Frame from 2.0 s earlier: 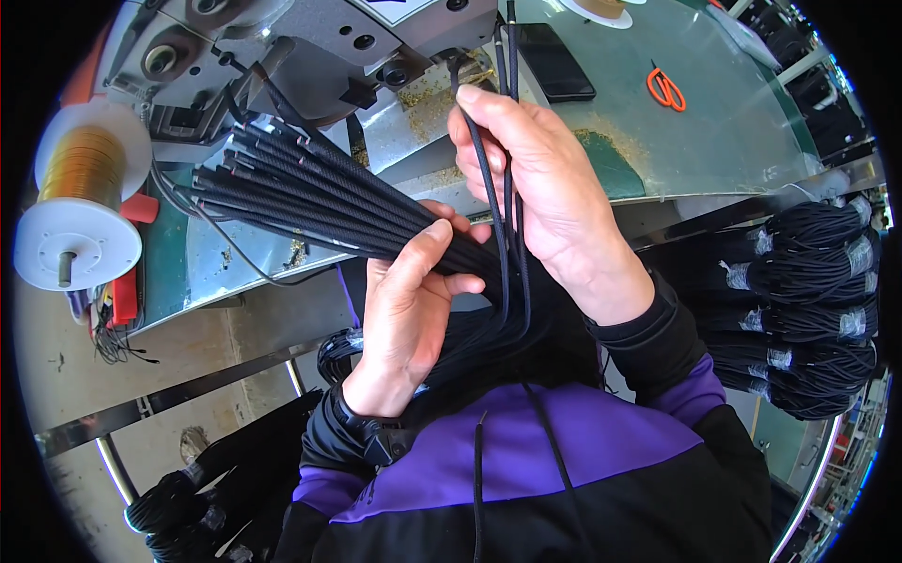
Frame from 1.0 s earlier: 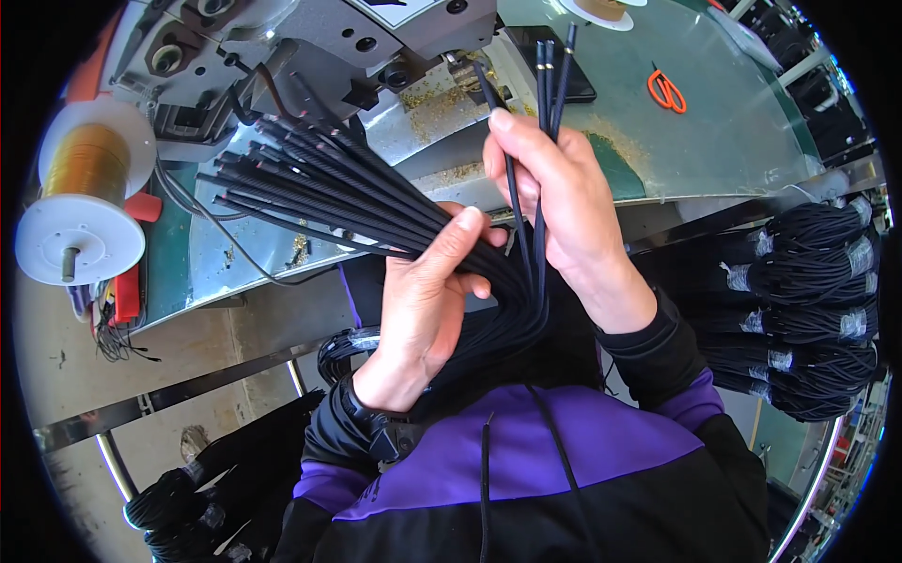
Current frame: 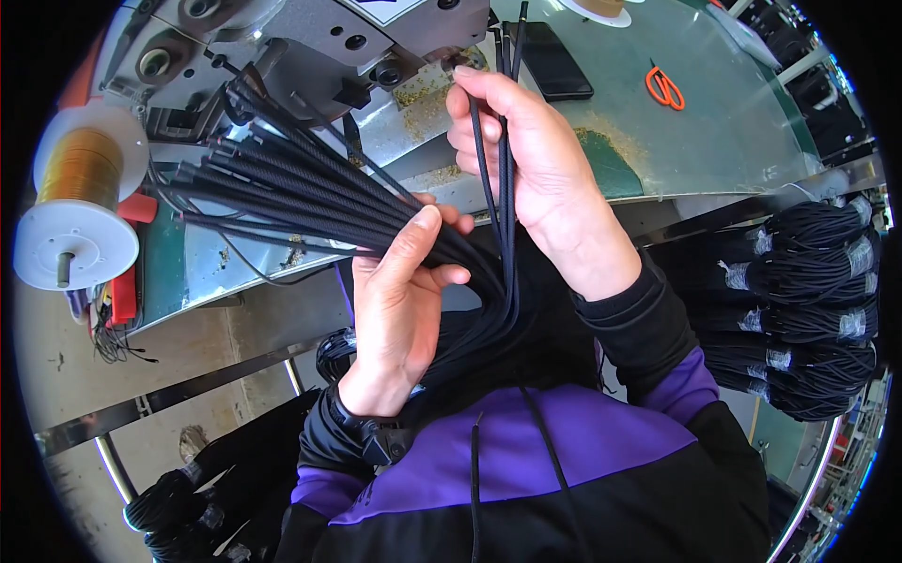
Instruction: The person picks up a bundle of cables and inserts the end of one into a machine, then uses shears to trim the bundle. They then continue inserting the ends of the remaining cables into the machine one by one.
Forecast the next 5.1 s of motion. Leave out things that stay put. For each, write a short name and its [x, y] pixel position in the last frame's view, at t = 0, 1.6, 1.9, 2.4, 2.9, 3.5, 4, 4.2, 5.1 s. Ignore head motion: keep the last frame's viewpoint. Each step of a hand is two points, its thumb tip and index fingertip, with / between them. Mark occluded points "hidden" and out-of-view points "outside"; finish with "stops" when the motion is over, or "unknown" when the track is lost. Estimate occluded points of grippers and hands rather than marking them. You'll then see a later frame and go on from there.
bundle of black cables: [397, 228] [424, 245] [425, 249] [432, 236] [413, 233] [424, 244] [407, 230] [437, 233] [423, 239]
left hand: [427, 215]/[433, 204] [472, 233]/[474, 225] [475, 234]/[477, 228] [472, 225]/[478, 224] [445, 225]/[456, 215] [463, 226]/[466, 219] [444, 217]/[450, 213] [480, 230]/[474, 220] [466, 225]/[466, 217]
right hand: [474, 66]/[453, 114] [474, 121]/[454, 161] [483, 123]/[468, 161] [453, 130]/[450, 168] [472, 94]/[469, 146] [454, 106]/[446, 145] [468, 81]/[447, 119] [450, 142]/[444, 167] [475, 106]/[463, 140]

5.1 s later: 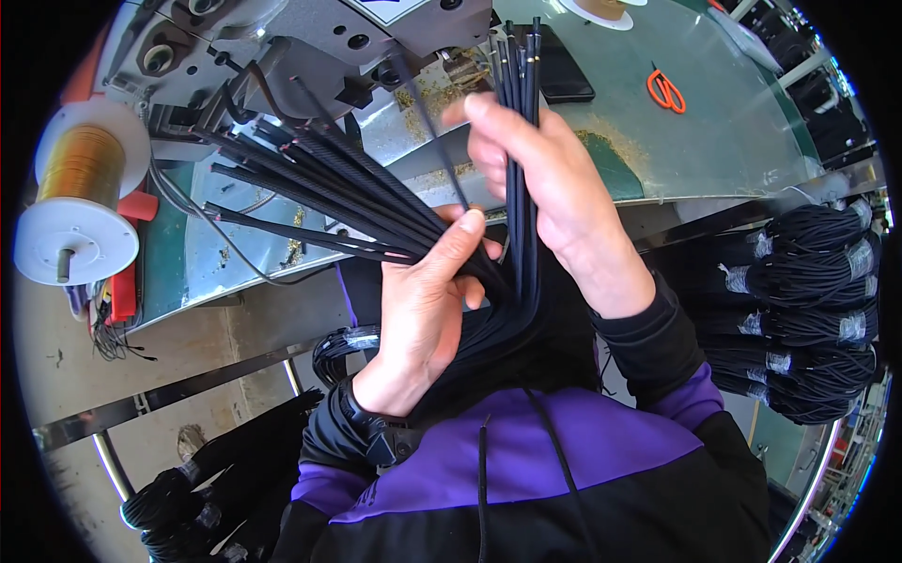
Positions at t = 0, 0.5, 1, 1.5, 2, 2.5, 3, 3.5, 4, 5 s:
bundle of black cables: [423, 236] [409, 225] [409, 235] [429, 243] [413, 234] [406, 252] [440, 253] [411, 243] [404, 243] [397, 252]
left hand: [467, 223]/[466, 214] [447, 213]/[449, 203] [451, 222]/[456, 212] [475, 224]/[473, 219] [450, 216]/[455, 209] [447, 230]/[451, 222] [487, 242]/[486, 239] [452, 223]/[457, 220] [443, 232]/[453, 223] [434, 230]/[439, 224]
right hand: [476, 102]/[464, 137] [475, 88]/[454, 127] [479, 91]/[462, 127] [475, 128]/[468, 158] [467, 94]/[444, 121] [475, 92]/[471, 138] [467, 126]/[461, 164] [466, 90]/[447, 123] [496, 102]/[480, 151] [470, 78]/[453, 112]

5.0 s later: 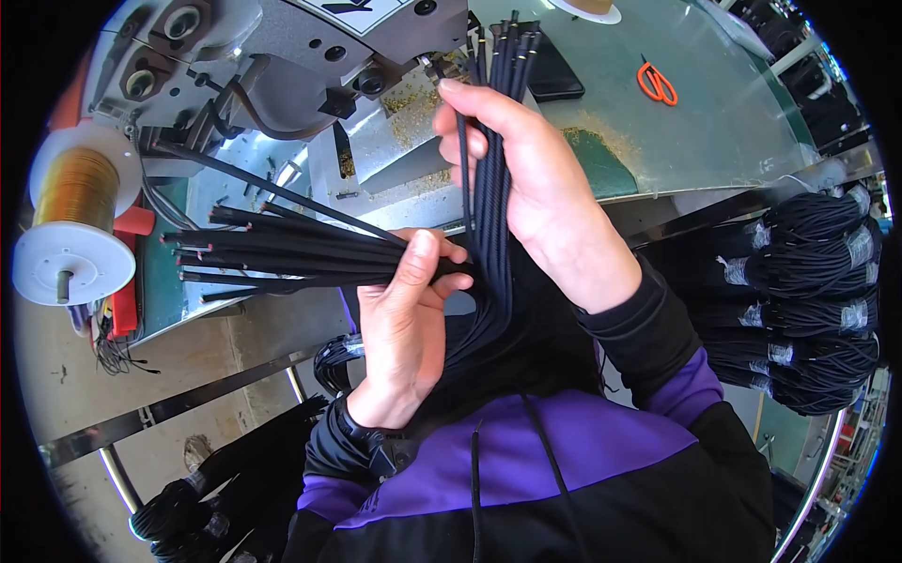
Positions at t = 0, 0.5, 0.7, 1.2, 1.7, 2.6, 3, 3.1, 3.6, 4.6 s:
bundle of black cables: [388, 262] [428, 271] [402, 269] [386, 262] [448, 267] [411, 265] [402, 265] [406, 261] [421, 237] [421, 246]
left hand: [424, 238]/[430, 232] [469, 253]/[481, 259] [437, 249]/[456, 255] [399, 235]/[435, 258] [389, 195]/[430, 240] [407, 254]/[424, 240] [378, 239]/[409, 226] [389, 240]/[419, 227] [465, 223]/[484, 220] [461, 232]/[474, 223]
right hand: [453, 83]/[438, 118] [483, 132]/[471, 173] [506, 137]/[492, 187] [508, 110]/[520, 159] [647, 273]/[633, 287] [471, 357]/[483, 358] [500, 361]/[496, 348] [504, 359]/[495, 343] [450, 150]/[451, 183] [482, 113]/[469, 171]

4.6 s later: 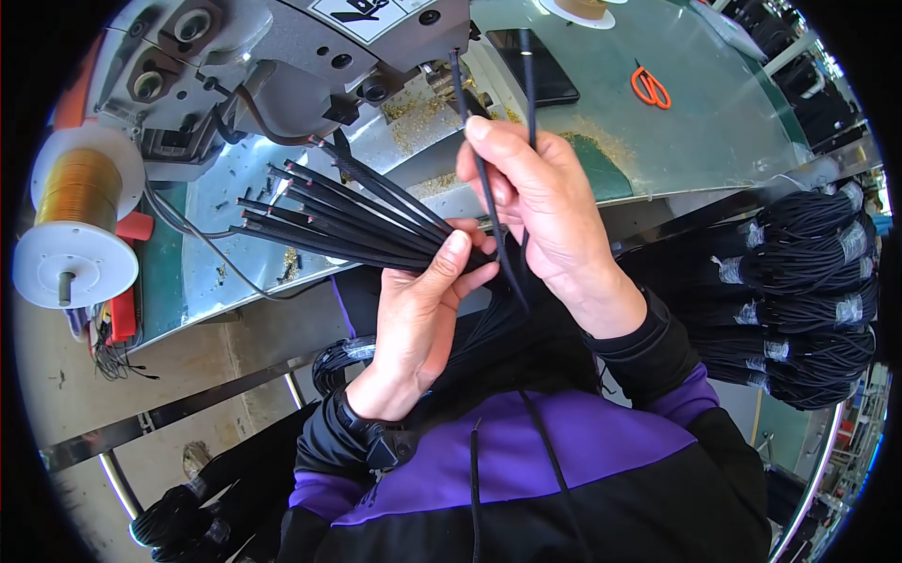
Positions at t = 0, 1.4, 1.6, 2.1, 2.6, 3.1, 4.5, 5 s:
bundle of black cables: [423, 251] [402, 249] [424, 254] [406, 248] [388, 254] [426, 261] [413, 267] [387, 268]
left hand: [461, 237]/[473, 228] [428, 226]/[447, 225] [460, 231]/[472, 229] [441, 228]/[455, 221] [418, 229]/[431, 220] [467, 237]/[475, 247] [445, 239]/[460, 238] [401, 234]/[425, 230]
right hand: [482, 123]/[470, 178] [447, 100]/[436, 143] [447, 147]/[440, 184] [446, 92]/[422, 130] [464, 115]/[460, 168] [454, 135]/[449, 178] [464, 131]/[434, 173] [453, 85]/[428, 128]

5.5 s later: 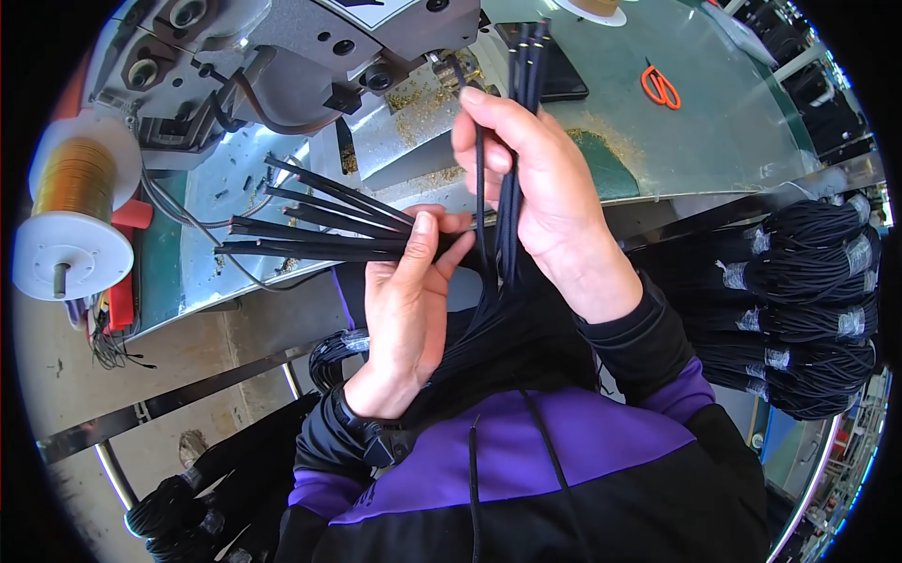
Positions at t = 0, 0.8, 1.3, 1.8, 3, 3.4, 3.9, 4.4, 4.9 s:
bundle of black cables: [402, 245] [408, 258] [389, 258] [397, 256] [436, 270] [455, 258] [451, 271] [467, 279] [463, 273]
left hand: [425, 218]/[445, 213] [434, 227]/[455, 230] [411, 229]/[440, 233] [418, 233]/[433, 224] [482, 250]/[498, 255] [428, 230]/[451, 236] [463, 247]/[468, 249] [366, 267]/[388, 263] [402, 240]/[425, 246]
right hand: [469, 97]/[457, 148] [445, 95]/[429, 134] [455, 91]/[453, 146] [459, 77]/[457, 124] [471, 113]/[463, 162] [462, 84]/[445, 126] [454, 153]/[439, 188] [472, 90]/[461, 144] [449, 88]/[431, 128]

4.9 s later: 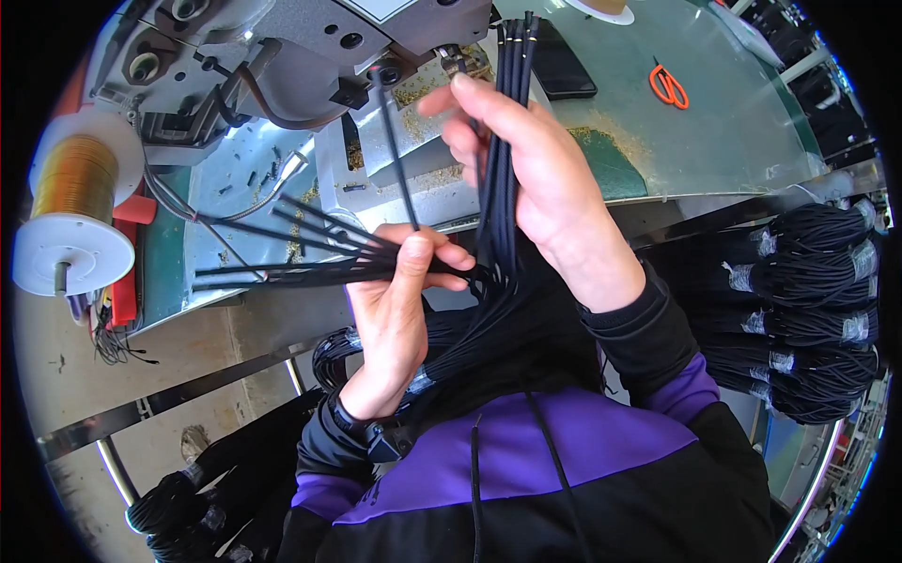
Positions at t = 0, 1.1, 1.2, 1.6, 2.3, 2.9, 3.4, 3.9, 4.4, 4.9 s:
bundle of black cables: [472, 270] [492, 267] [494, 268] [484, 258] [493, 255] [510, 258] [492, 254] [508, 266] [494, 259] [510, 256]
left hand: [410, 236]/[433, 242] [449, 232]/[468, 224] [430, 231]/[452, 222] [364, 229]/[397, 209] [378, 234]/[416, 210] [463, 231]/[469, 236] [413, 225]/[443, 232] [469, 232]/[465, 221] [438, 233]/[435, 222] [454, 218]/[446, 214]
right hand: [460, 82]/[441, 123] [451, 165]/[453, 193] [466, 141]/[464, 174] [476, 59]/[455, 88] [473, 71]/[455, 106] [494, 132]/[469, 163] [474, 78]/[456, 107] [445, 195]/[448, 204] [479, 87]/[462, 113] [497, 110]/[483, 128]

